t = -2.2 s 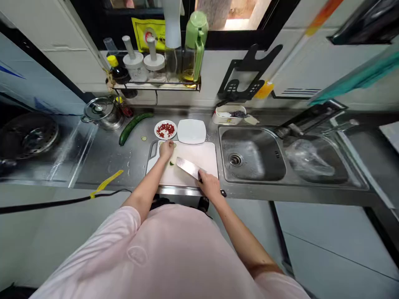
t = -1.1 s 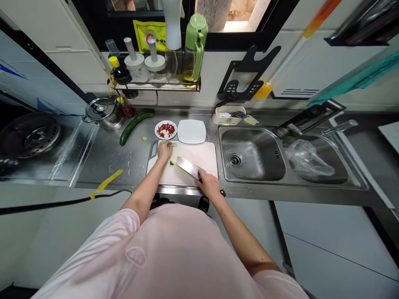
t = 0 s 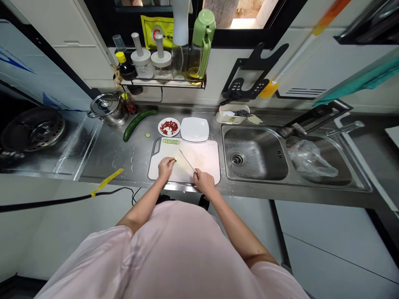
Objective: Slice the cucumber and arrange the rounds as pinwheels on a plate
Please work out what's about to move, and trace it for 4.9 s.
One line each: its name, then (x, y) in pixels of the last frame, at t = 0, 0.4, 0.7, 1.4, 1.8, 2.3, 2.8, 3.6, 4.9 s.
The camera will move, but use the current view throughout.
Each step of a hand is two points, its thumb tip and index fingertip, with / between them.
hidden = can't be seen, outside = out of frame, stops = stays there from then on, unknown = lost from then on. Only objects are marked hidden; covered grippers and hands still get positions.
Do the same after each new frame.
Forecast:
kitchen knife with black handle: (189, 163) (183, 168) (182, 168) (181, 168) (180, 165) (178, 164) (177, 162) (177, 162) (174, 158)
right hand: (196, 174)/(195, 172) (190, 176)/(190, 176) (189, 176)/(189, 176) (190, 178)/(189, 178) (189, 177)/(187, 177) (187, 175)/(185, 174) (185, 172)/(183, 172) (185, 172)/(183, 172) (183, 167)/(180, 167)

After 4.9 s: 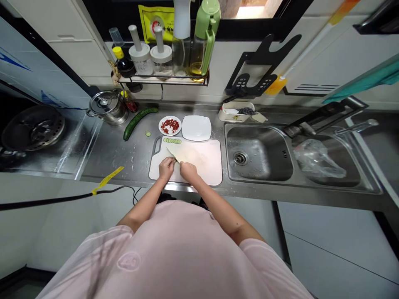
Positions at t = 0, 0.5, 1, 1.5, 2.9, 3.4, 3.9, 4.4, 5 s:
kitchen knife with black handle: (175, 158) (181, 165) (176, 158) (182, 165) (195, 169) (199, 163) stops
thin cucumber round: hidden hidden hidden hidden (186, 161) (178, 144) (181, 142) stops
left hand: (174, 161)/(176, 162) (174, 161)/(176, 162) (174, 161)/(176, 162) (174, 161)/(175, 160) (188, 161)/(188, 161) (177, 145)/(177, 142) (178, 142)/(180, 139) stops
right hand: (184, 167)/(181, 167) (190, 175)/(188, 175) (185, 169)/(182, 168) (190, 174)/(188, 174) (202, 175)/(203, 166) (206, 175)/(205, 170) stops

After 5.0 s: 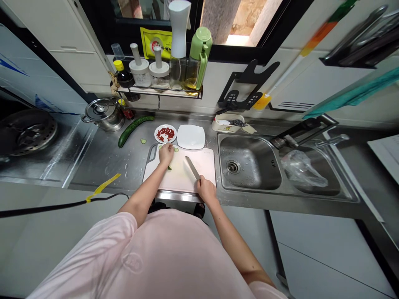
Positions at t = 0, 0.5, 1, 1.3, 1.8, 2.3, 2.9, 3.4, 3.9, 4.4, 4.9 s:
short cucumber stub: (170, 169) (170, 169) (170, 168) (169, 168) (161, 157) (144, 142) (142, 142) (143, 141) (143, 140) stops
left hand: (172, 148)/(173, 146) (166, 166)/(166, 164) (170, 173)/(169, 165) (171, 171)/(170, 166) (163, 160)/(160, 155) (146, 145)/(142, 142) (143, 143)/(140, 140) (144, 143)/(143, 139) (142, 143)/(143, 138) (144, 141)/(145, 138) (144, 139)/(146, 136)

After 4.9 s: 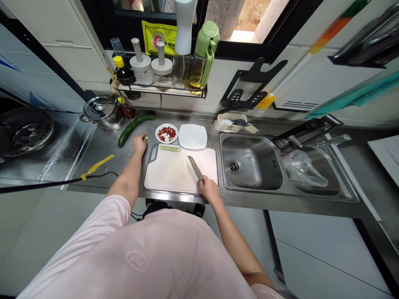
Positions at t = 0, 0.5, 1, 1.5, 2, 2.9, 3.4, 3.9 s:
kitchen knife with black handle: (196, 169) (196, 169) (196, 168) (196, 169) (197, 168) (195, 169) (190, 172) (185, 175)
thin cucumber round: (178, 150) (178, 150) (178, 150) (178, 150) (179, 151) (173, 162) stops
left hand: (145, 139)/(147, 135) (143, 139)/(144, 133) (172, 150)/(173, 147) (179, 152)/(179, 149) (177, 151)/(180, 150) (169, 163)/(171, 160) stops
right hand: (203, 181)/(202, 181) (203, 181)/(203, 181) (203, 181)/(203, 181) (203, 181)/(203, 181) (203, 181)/(202, 181) (202, 181)/(202, 181) (197, 182)/(198, 182) (195, 185)/(195, 184)

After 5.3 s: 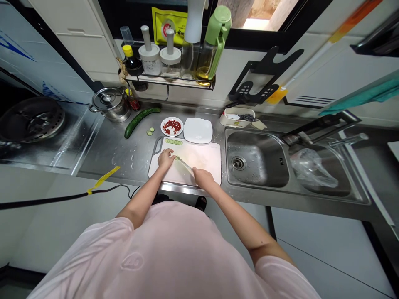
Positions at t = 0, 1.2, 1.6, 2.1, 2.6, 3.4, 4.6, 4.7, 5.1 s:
kitchen knife with black handle: (186, 166) (188, 165) (186, 165) (186, 164) (189, 166) (189, 167) (199, 162) stops
thin cucumber round: (177, 158) (177, 158) (177, 158) (177, 158) (177, 158) (178, 157) (166, 147) stops
left hand: (174, 156)/(173, 153) (174, 156)/(173, 152) (174, 156)/(173, 152) (174, 156)/(173, 152) (174, 156)/(173, 152) (174, 156)/(174, 153) (166, 148)/(167, 146) stops
right hand: (199, 176)/(195, 173) (200, 176)/(197, 174) (198, 174)/(194, 172) (199, 174)/(194, 172) (201, 177)/(197, 175) (201, 179)/(198, 176) (204, 174)/(204, 174) stops

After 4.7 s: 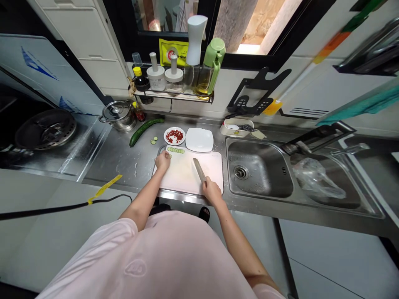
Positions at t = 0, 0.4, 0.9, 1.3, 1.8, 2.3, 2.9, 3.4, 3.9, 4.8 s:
kitchen knife with black handle: (200, 170) (200, 171) (200, 170) (200, 171) (200, 170) (199, 171) (197, 171) (190, 177) stops
thin cucumber round: (183, 151) (183, 151) (183, 151) (182, 152) (182, 156) (181, 164) stops
left hand: (168, 156)/(169, 155) (167, 156)/(168, 154) (180, 153)/(180, 150) (182, 153)/(183, 151) (180, 157)/(180, 155) (179, 165)/(179, 163) stops
right hand: (205, 183)/(205, 182) (205, 182)/(205, 182) (205, 183)/(205, 182) (205, 183)/(204, 182) (205, 183)/(205, 182) (205, 183)/(204, 182) (203, 185)/(202, 177) (198, 188)/(199, 188) stops

